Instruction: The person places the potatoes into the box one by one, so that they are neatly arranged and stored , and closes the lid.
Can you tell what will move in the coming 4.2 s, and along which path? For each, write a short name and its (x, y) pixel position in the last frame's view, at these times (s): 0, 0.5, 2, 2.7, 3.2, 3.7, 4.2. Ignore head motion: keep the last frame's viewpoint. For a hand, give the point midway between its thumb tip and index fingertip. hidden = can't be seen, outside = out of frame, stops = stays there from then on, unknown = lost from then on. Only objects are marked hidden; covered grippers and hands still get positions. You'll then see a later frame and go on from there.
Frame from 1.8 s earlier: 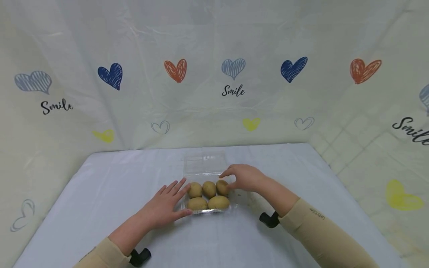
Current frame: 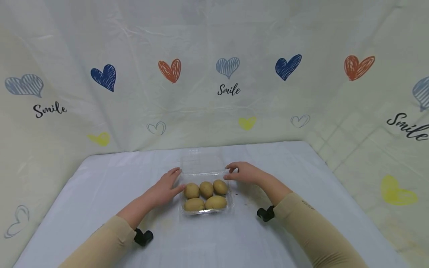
left hand: (189, 178) (186, 175) (185, 205) (189, 199) stops
right hand: (230, 174) (234, 173) (242, 198) (237, 194) stops

